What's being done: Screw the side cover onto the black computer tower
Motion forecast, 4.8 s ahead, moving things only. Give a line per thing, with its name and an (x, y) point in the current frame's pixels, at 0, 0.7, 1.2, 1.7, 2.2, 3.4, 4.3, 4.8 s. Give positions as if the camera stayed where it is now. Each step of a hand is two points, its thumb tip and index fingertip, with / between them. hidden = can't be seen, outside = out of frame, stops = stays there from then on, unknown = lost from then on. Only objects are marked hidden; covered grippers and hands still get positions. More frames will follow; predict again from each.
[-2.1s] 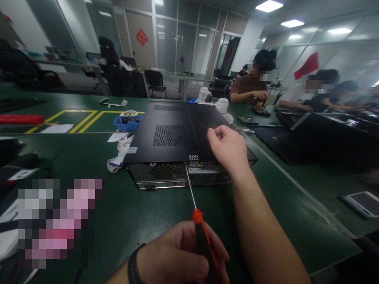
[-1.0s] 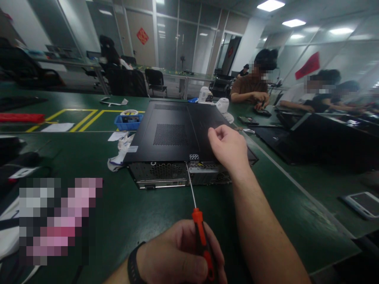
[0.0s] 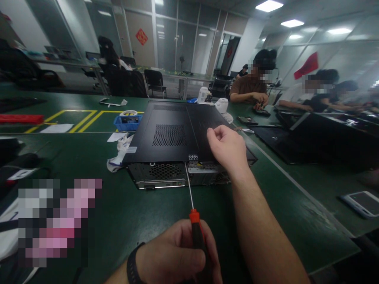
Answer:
left hand: (200, 263)/(214, 256) (197, 272)/(207, 256) outside/(206, 259) (199, 273)/(215, 262) (203, 276)/(223, 255) (200, 278)/(210, 258) (198, 274)/(214, 258) (204, 272)/(211, 260)

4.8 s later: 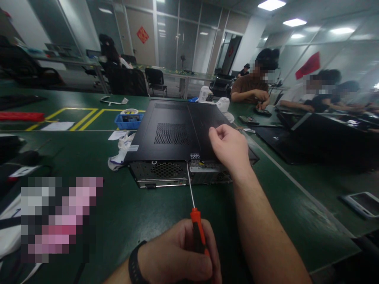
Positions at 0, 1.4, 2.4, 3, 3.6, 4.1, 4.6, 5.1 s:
left hand: (207, 271)/(213, 259) (198, 281)/(210, 259) (206, 272)/(221, 258) (204, 283)/(210, 262) outside/(212, 261) outside/(223, 261) (206, 277)/(216, 262) outside/(218, 264)

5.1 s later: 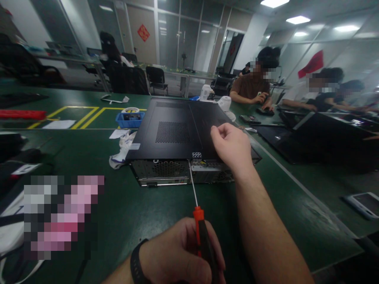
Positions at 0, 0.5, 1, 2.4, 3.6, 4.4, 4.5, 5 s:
left hand: outside/(220, 263) outside/(224, 259) (209, 281)/(216, 260) (205, 283)/(210, 255) (209, 282)/(224, 261) (211, 278)/(226, 258) (211, 277)/(223, 259) (208, 274)/(220, 257)

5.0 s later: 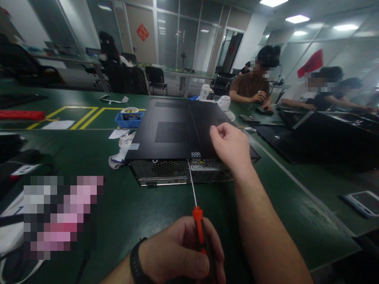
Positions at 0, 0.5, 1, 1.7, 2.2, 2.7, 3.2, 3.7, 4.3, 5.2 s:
left hand: (207, 273)/(218, 255) (207, 276)/(212, 258) outside/(219, 263) outside/(220, 262) (207, 276)/(216, 257) outside/(215, 261) (211, 281)/(228, 262) outside/(212, 260) (206, 275)/(212, 255) (205, 281)/(213, 262)

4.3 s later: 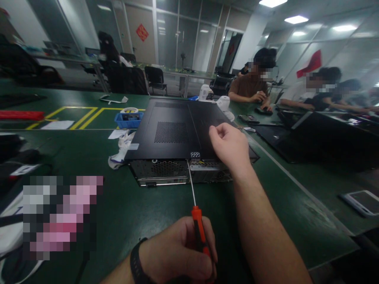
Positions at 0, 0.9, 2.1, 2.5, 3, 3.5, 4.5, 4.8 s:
left hand: (205, 274)/(211, 254) (204, 280)/(212, 261) (206, 275)/(215, 255) (205, 275)/(215, 255) (208, 276)/(222, 259) (208, 272)/(212, 256) outside/(204, 254) (203, 271)/(201, 252)
right hand: (211, 128)/(215, 139) (211, 128)/(214, 139) (211, 128)/(214, 139) (211, 128)/(214, 139) (211, 128)/(214, 138) (211, 128)/(215, 139) (213, 129)/(216, 140) (241, 151)/(236, 147)

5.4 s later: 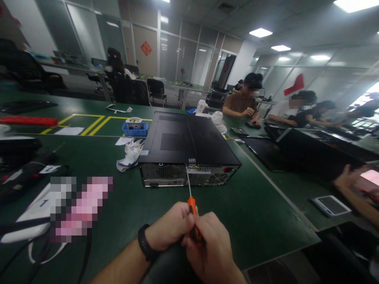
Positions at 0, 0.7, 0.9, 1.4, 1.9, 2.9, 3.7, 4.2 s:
orange and black screwdriver: (192, 204) (202, 203) (203, 201) (201, 202) (237, 187) (250, 168) (265, 184) (261, 227)
black computer tower: (185, 149) (185, 149) (185, 149) (185, 149) (185, 149) (183, 153) (189, 166) (188, 164)
left hand: (196, 216)/(191, 226) (179, 171)/(179, 160) (180, 167)/(182, 153) (182, 166)/(183, 156) (181, 166)/(177, 155) (143, 156)/(140, 151) (144, 177)/(133, 164) (159, 183)/(147, 169)
right hand: (191, 237)/(191, 221) (207, 221)/(204, 209) (212, 218)/(207, 206) (206, 213)/(205, 206) (232, 199)/(235, 192) (240, 168)/(236, 176) (254, 186)/(248, 193) (252, 234)/(247, 236)

